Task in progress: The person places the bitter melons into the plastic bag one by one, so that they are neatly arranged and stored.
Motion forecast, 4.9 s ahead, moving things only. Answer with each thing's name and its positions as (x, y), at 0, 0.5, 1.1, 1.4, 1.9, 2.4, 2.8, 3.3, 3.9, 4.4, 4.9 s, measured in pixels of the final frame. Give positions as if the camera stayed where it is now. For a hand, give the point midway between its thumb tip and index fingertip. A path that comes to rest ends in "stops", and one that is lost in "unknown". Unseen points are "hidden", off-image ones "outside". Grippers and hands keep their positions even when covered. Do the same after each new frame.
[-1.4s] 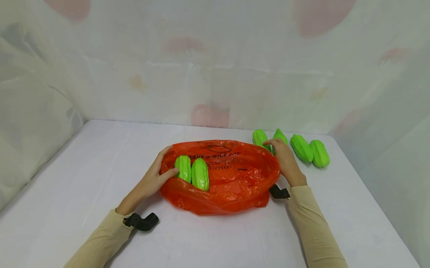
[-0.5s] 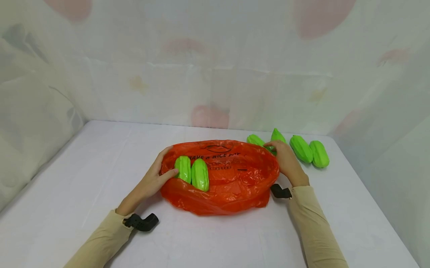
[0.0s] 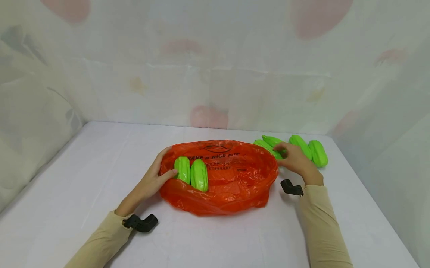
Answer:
green bitter melon: (269, 149) (277, 155) (276, 155) (275, 154) (273, 153) (277, 149) (280, 148) (280, 143) (272, 141) (261, 143) (247, 149)
right hand: (269, 157) (280, 160) (269, 157) (264, 155) (267, 155) (271, 149) (272, 145) (274, 139) (266, 137) (254, 139) (240, 145)

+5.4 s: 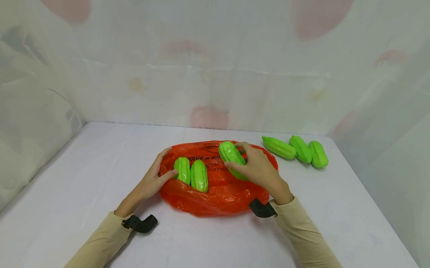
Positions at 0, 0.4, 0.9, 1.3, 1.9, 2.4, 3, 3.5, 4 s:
green bitter melon: (233, 159) (230, 162) (222, 168) (219, 172) (215, 175) stops
right hand: (226, 155) (222, 157) (216, 163) (213, 165) (211, 169) (213, 168) (222, 159) (233, 153) (248, 145)

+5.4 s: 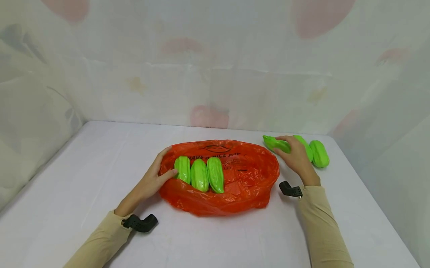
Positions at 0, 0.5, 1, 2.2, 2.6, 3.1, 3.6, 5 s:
green bitter melon: (278, 146) (278, 146) (280, 146) (279, 150) (282, 150) (283, 149) (281, 147) (274, 137)
right hand: (272, 144) (273, 147) (279, 149) (276, 153) (277, 152) (278, 148) (276, 145) (268, 134)

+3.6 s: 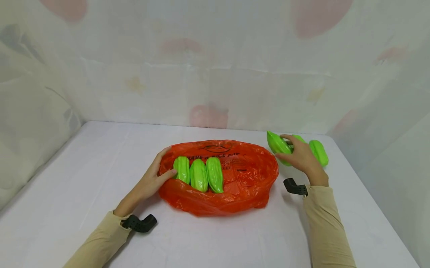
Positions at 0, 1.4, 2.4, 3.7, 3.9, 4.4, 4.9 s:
green bitter melon: (280, 147) (273, 138) (247, 149) (234, 163) (233, 164) (232, 169) (232, 172)
right hand: (275, 145) (267, 134) (239, 146) (228, 162) (228, 162) (225, 165) (225, 166)

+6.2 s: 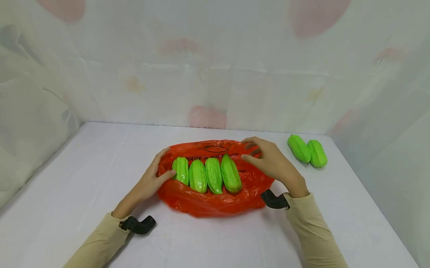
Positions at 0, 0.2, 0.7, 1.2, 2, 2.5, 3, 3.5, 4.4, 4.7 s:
green bitter melon: (299, 149) (299, 149) (299, 149) (299, 149) (298, 146) (298, 147) (299, 147) (296, 148) (291, 153) (290, 153)
right hand: (237, 151) (245, 146) (258, 140) (274, 138) (288, 143) (291, 147) (294, 149) (293, 150) (286, 153) (284, 153)

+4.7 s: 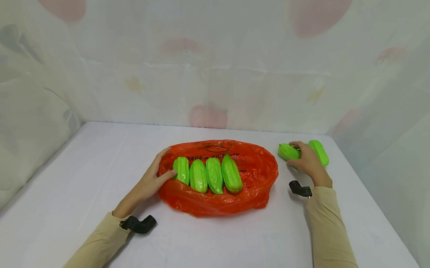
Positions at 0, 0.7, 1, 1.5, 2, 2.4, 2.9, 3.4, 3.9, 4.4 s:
green bitter melon: (291, 153) (288, 151) (287, 148) (282, 144) (274, 142) (261, 148) (249, 158) (247, 166) (247, 168) (247, 172)
right hand: (285, 153) (280, 146) (280, 141) (276, 133) (268, 130) (256, 136) (243, 150) (239, 160) stops

